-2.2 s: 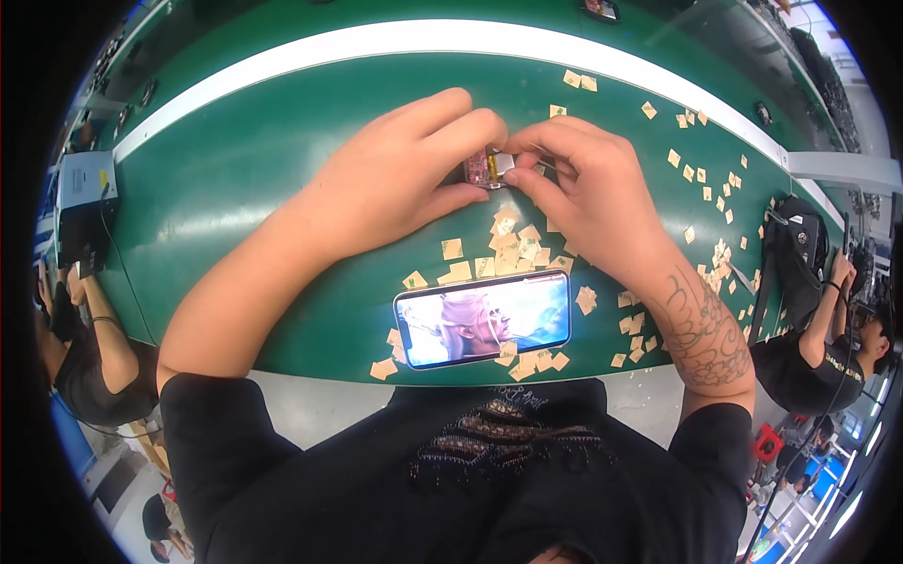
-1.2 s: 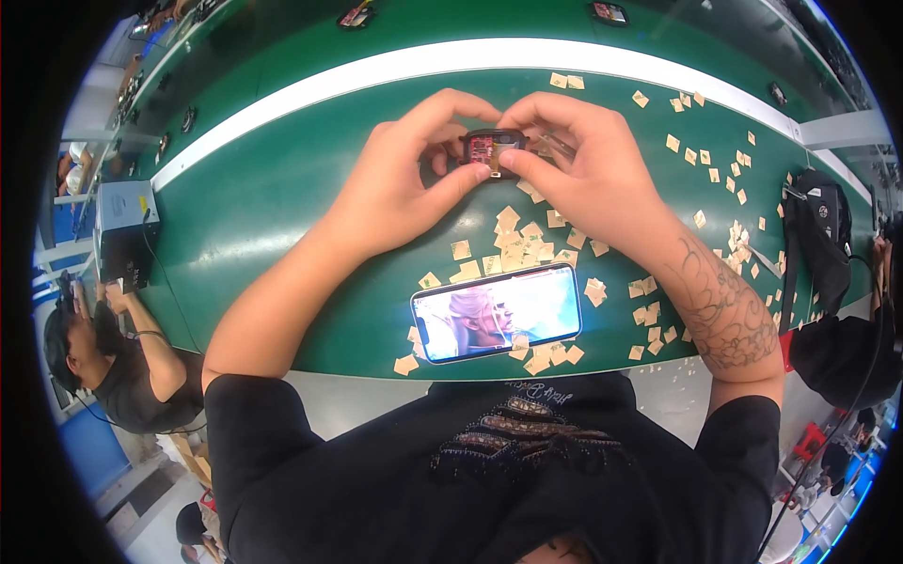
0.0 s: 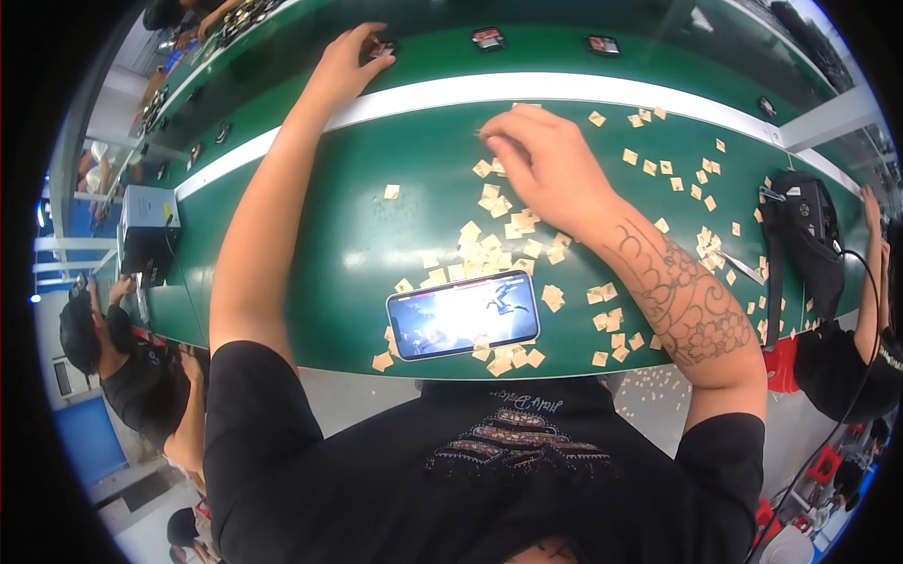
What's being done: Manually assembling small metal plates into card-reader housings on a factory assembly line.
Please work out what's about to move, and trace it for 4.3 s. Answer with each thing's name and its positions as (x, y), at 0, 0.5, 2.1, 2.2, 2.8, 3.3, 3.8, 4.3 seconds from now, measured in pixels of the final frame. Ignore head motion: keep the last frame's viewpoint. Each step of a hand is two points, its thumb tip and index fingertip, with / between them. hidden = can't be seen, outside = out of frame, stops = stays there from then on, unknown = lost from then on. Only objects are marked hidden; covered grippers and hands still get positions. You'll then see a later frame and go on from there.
black card-reader housing with red circuit board: (380, 51) (457, 165) (453, 181) (454, 182) (461, 182) (455, 186) stops
metal tweezers: hidden (513, 149) (513, 165) (515, 167) (529, 167) (519, 170) stops
left hand: (387, 58)/(383, 24) (466, 190)/(479, 117) (467, 207)/(475, 135) (467, 206)/(475, 141) (461, 210)/(467, 189) (461, 210)/(466, 173) (462, 207)/(464, 168) (464, 210)/(460, 165)
right hand: (494, 140)/(486, 134) (495, 146)/(487, 139) (491, 179)/(496, 162) (495, 180)/(497, 164) (505, 179)/(495, 165) (495, 183)/(488, 166) stops

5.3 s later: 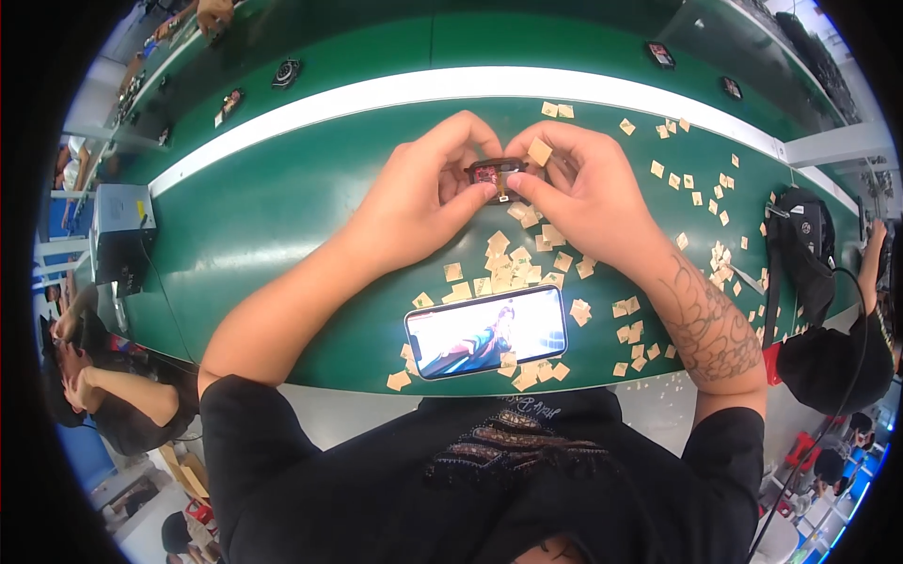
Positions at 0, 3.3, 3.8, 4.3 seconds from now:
black card-reader housing with red circuit board: (497, 179) (544, 29) stops
black card-reader housing with red circuit board: (286, 72) hidden (480, 172) (473, 176)
metal tweezers: (564, 166) hidden hidden (873, 336)
left hand: (494, 194)/(492, 159) (511, 167)/(533, 120) (502, 151)/(527, 117) (463, 181)/(519, 114)

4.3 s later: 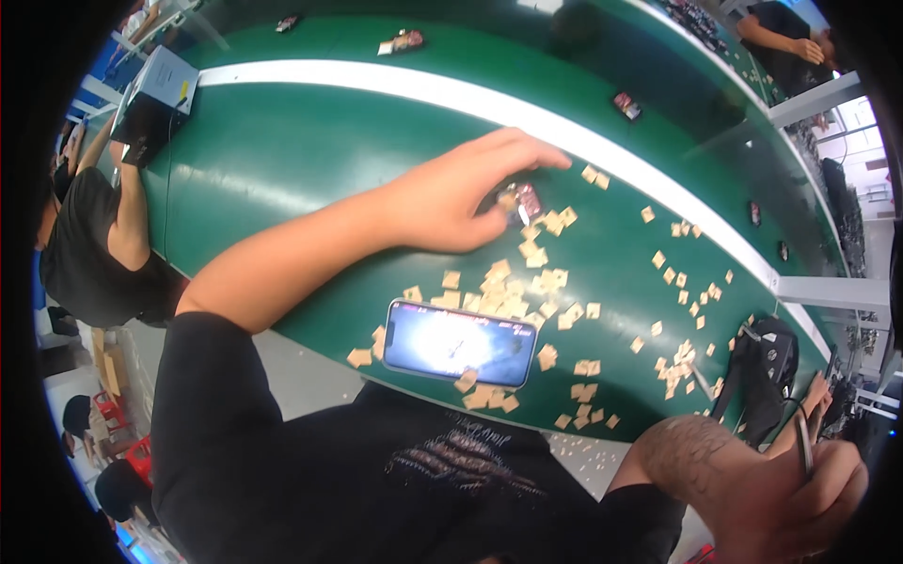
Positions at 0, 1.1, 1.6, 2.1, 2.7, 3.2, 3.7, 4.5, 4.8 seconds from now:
black card-reader housing with red circuit board: (523, 204) (504, 212) (509, 210) (506, 210) (518, 214) (517, 210) (520, 215) (525, 228) (530, 229)
metal tweezers: (806, 446) hidden (565, 245) (558, 229) (595, 241) (603, 247) (611, 252) (589, 240) (605, 240)
left hand: (491, 204)/(563, 167) (490, 225)/(548, 171) (497, 227)/(562, 182) (505, 222)/(561, 179) (501, 231)/(554, 181) (505, 226)/(556, 177) (502, 237)/(556, 185) (505, 249)/(531, 227) (509, 246)/(529, 232)

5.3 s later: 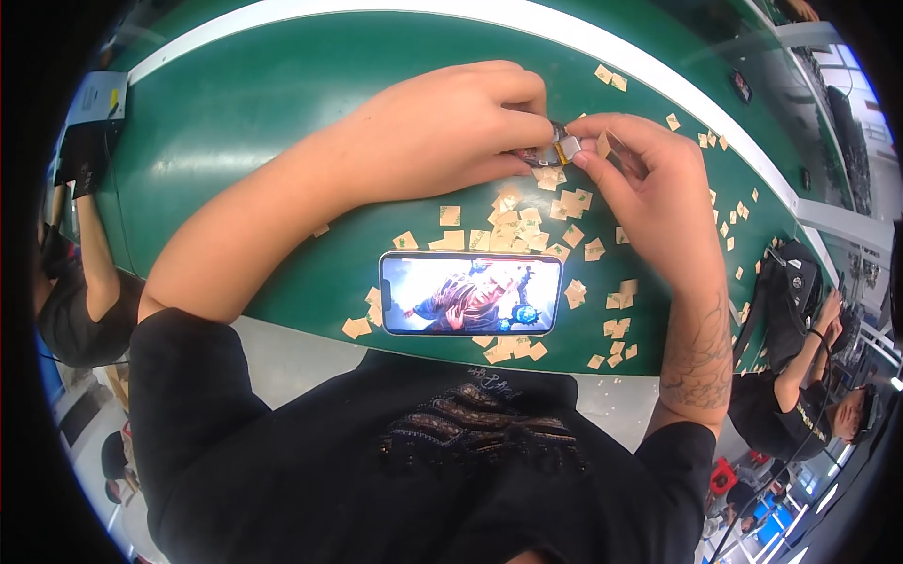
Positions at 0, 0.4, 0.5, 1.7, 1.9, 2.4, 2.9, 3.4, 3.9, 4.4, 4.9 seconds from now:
black card-reader housing with red circuit board: (543, 148) (538, 150) (539, 148) (574, 148) (596, 130) outside outside outside stops
black card-reader housing with red circuit board: outside outside outside outside outside outside (643, 23) (534, 92) (527, 122) (532, 130) (532, 140)
metal tweezers: (624, 161) hidden hidden hidden hidden hidden hidden hidden (565, 140) (590, 147) (556, 150)
left hand: (514, 165)/(534, 144) (519, 163)/(537, 139) (516, 167)/(536, 139) (534, 157)/(565, 112) (555, 130)/(572, 97) outside (637, 35)/(640, 22) (509, 111)/(559, 62) (517, 152)/(527, 103) (518, 158)/(532, 109) (511, 162)/(529, 116)
right hand: (580, 156)/(577, 134) (569, 154)/(568, 127) (568, 154)/(568, 126) (565, 138)/(567, 115) (577, 123)/(582, 102) (634, 92)/(631, 83) (634, 96)/(624, 77) (614, 111)/(594, 89) (581, 153)/(565, 130) (572, 143)/(573, 129) (574, 156)/(568, 143)

